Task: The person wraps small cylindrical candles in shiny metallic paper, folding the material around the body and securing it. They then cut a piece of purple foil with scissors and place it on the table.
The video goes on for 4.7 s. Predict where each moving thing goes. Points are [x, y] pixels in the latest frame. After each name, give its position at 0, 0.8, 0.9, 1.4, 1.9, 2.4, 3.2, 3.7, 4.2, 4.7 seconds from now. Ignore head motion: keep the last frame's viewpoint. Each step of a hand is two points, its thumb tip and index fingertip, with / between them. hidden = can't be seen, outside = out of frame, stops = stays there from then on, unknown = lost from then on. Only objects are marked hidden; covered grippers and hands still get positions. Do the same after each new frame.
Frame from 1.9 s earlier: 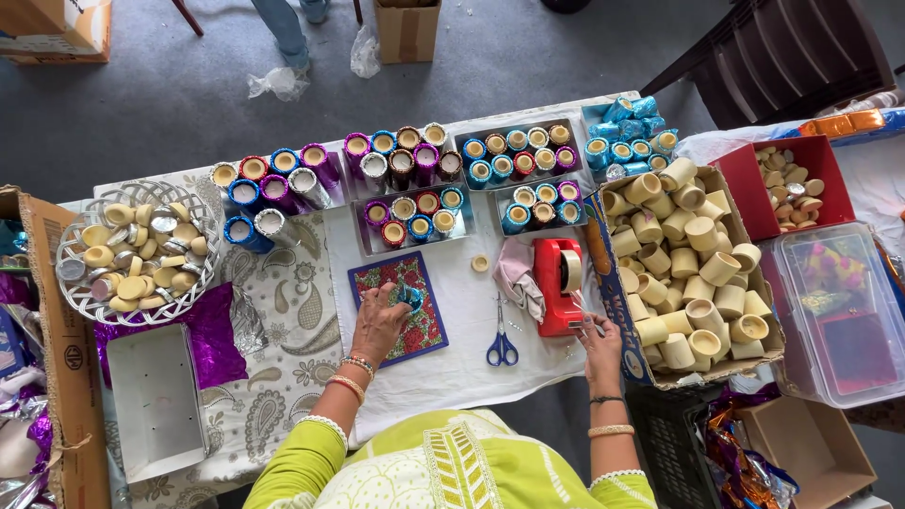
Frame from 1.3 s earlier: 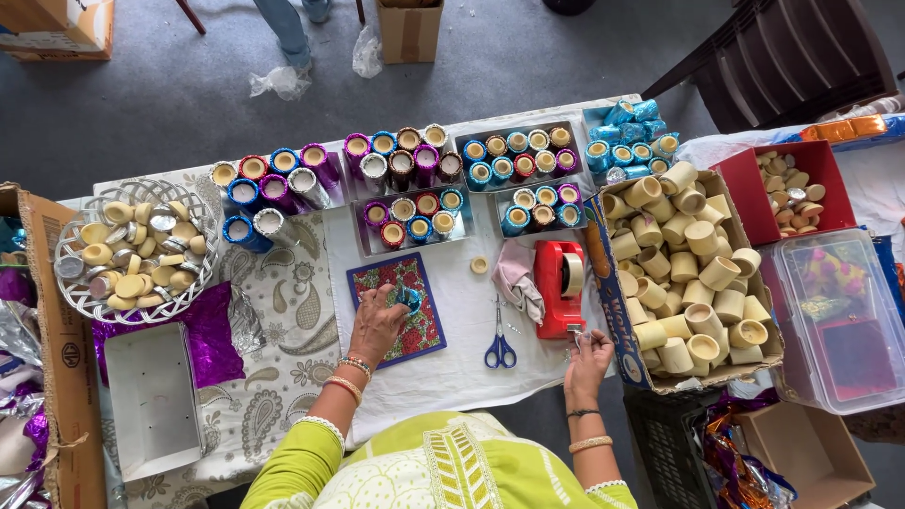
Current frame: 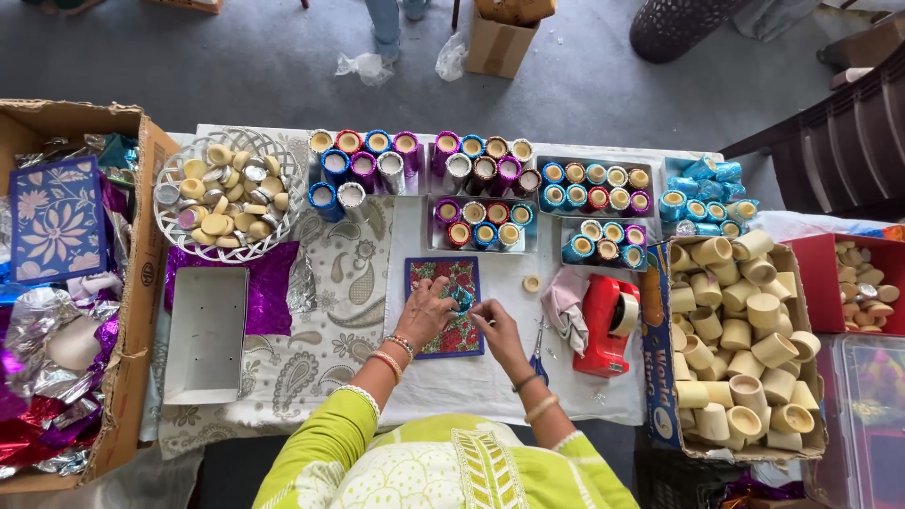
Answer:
left hand: [454, 317]/[452, 310] [452, 317]/[452, 308] [453, 317]/[450, 310] [454, 317]/[451, 309] [451, 316]/[453, 309] [448, 311]/[453, 306] [445, 311]/[453, 307] [456, 297]/[458, 287] [451, 311]/[454, 303] [448, 316]/[457, 299]
right hand: [472, 316]/[475, 313] [461, 312]/[466, 303] [463, 315]/[464, 303] [465, 319]/[462, 310] [470, 318]/[463, 312] [465, 312]/[465, 306] [467, 312]/[465, 306] [465, 314]/[462, 310] [466, 314]/[465, 307] [466, 292]/[466, 286]

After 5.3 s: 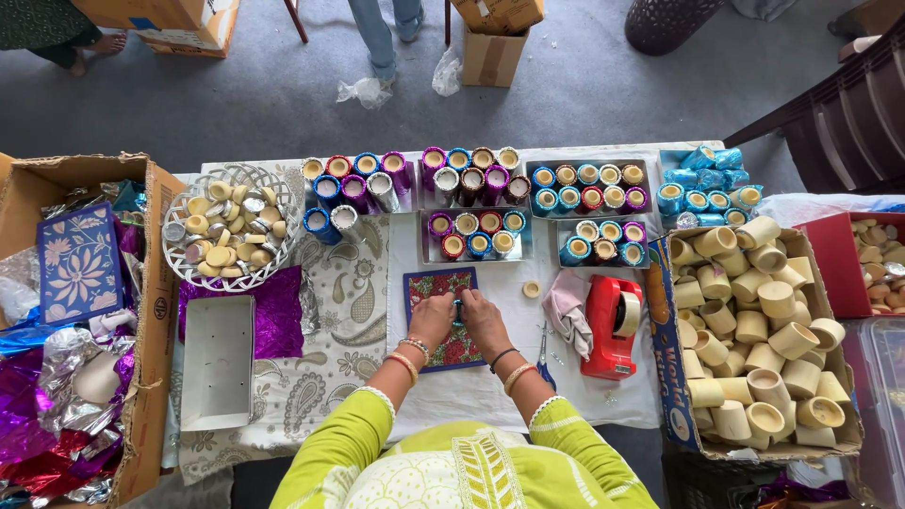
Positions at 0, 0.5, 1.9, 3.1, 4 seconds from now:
left hand: [453, 305]/[449, 305] [448, 304]/[444, 292] [443, 323]/[452, 317] stops
right hand: [466, 305]/[467, 301] [482, 300]/[480, 293] [464, 328]/[462, 318] stops

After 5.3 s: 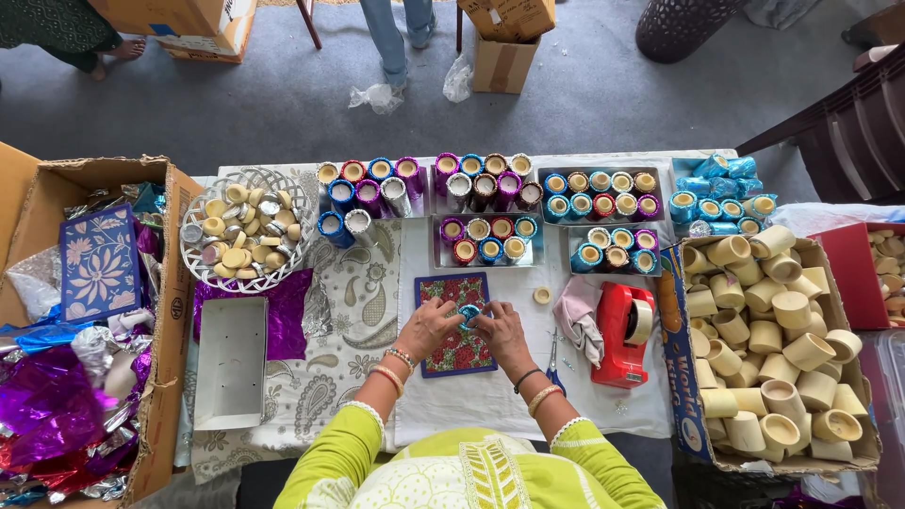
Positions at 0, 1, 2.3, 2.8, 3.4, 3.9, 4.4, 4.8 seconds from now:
left hand: [450, 325]/[459, 320] [462, 312]/[462, 309] [459, 333]/[464, 319] [443, 323]/[461, 317] [444, 321]/[458, 317] [442, 317]/[456, 316] [459, 326]/[469, 313] [457, 334]/[470, 315]
right hand: [471, 332]/[472, 322] [477, 314]/[476, 310] [479, 323]/[475, 318] [478, 329]/[475, 319] [474, 329]/[473, 319] [477, 331]/[473, 320] [537, 296]/[534, 279] [532, 299]/[531, 285]

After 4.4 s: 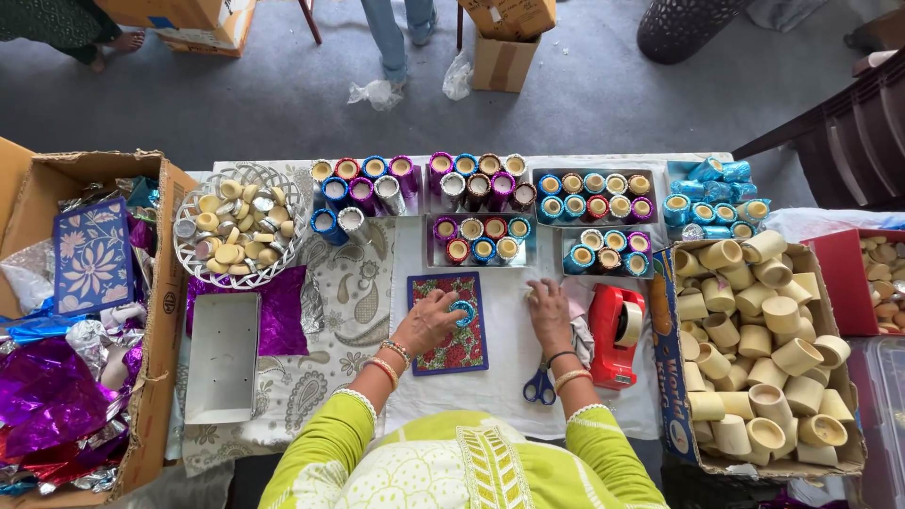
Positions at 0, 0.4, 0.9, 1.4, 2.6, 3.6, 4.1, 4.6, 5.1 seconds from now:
blue foil-wrapped cylinder: [461, 312] [460, 311] [460, 312] [459, 312] [464, 311] [513, 285] [441, 248] stops
small round beige cap: [533, 294] [529, 297] [463, 310] [460, 313] [463, 311] [517, 284] [438, 247] stops
left hand: [452, 326]/[463, 313] [450, 335]/[464, 315] [443, 318]/[449, 303] [450, 318]/[451, 304] [403, 324]/[401, 307] [399, 339]/[395, 312] stops
right hand: [531, 298]/[529, 281] [526, 300]/[526, 287] [461, 325]/[459, 302] [465, 309]/[464, 297] [463, 321]/[475, 295] [503, 295]/[522, 272] [434, 263]/[444, 234] [431, 261]/[444, 231] [434, 265]/[449, 225]

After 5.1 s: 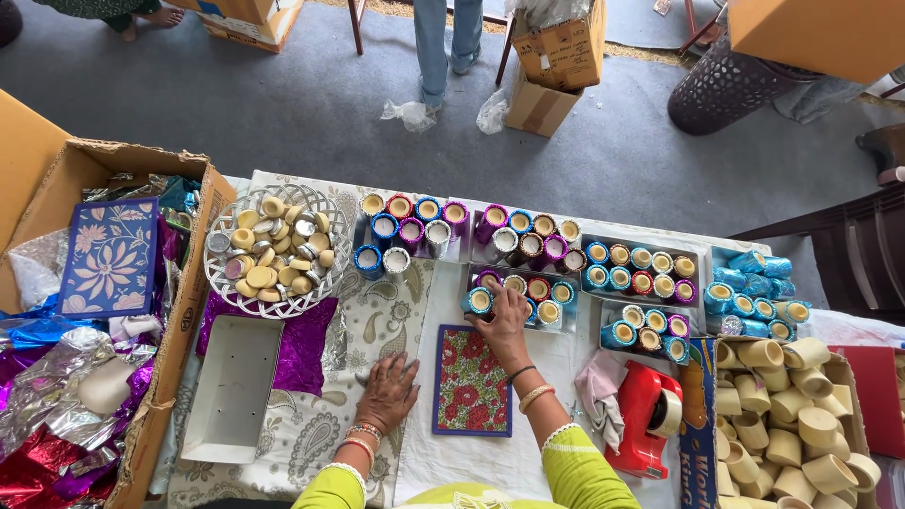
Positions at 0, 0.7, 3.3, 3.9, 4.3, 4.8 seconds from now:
small open cardboard box: hidden hidden outside [388, 395] [487, 388] [469, 390]
left hand: [416, 387]/[416, 360] [415, 384]/[416, 357] outside [353, 457]/[353, 449] [435, 416]/[445, 413] [414, 415]/[429, 411]
right hand: [467, 319]/[490, 281] [497, 422]/[509, 396] [517, 411]/[519, 388] [520, 428]/[523, 407] [582, 418]/[561, 396] [526, 418]/[534, 392]

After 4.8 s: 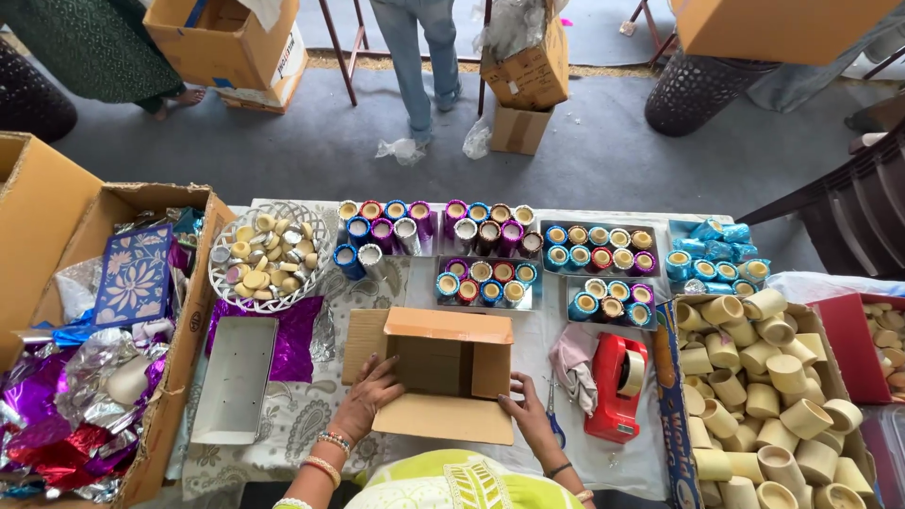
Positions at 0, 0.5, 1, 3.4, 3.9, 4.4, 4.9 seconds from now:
small open cardboard box: [441, 372] [444, 373] [418, 370] outside outside outside outside
left hand: [387, 394]/[401, 390] [389, 394]/[403, 391] [370, 397]/[379, 394] outside outside outside [271, 392]/[272, 381]
right hand: [500, 397]/[509, 374] [489, 382]/[506, 355] [429, 381]/[447, 376] unknown

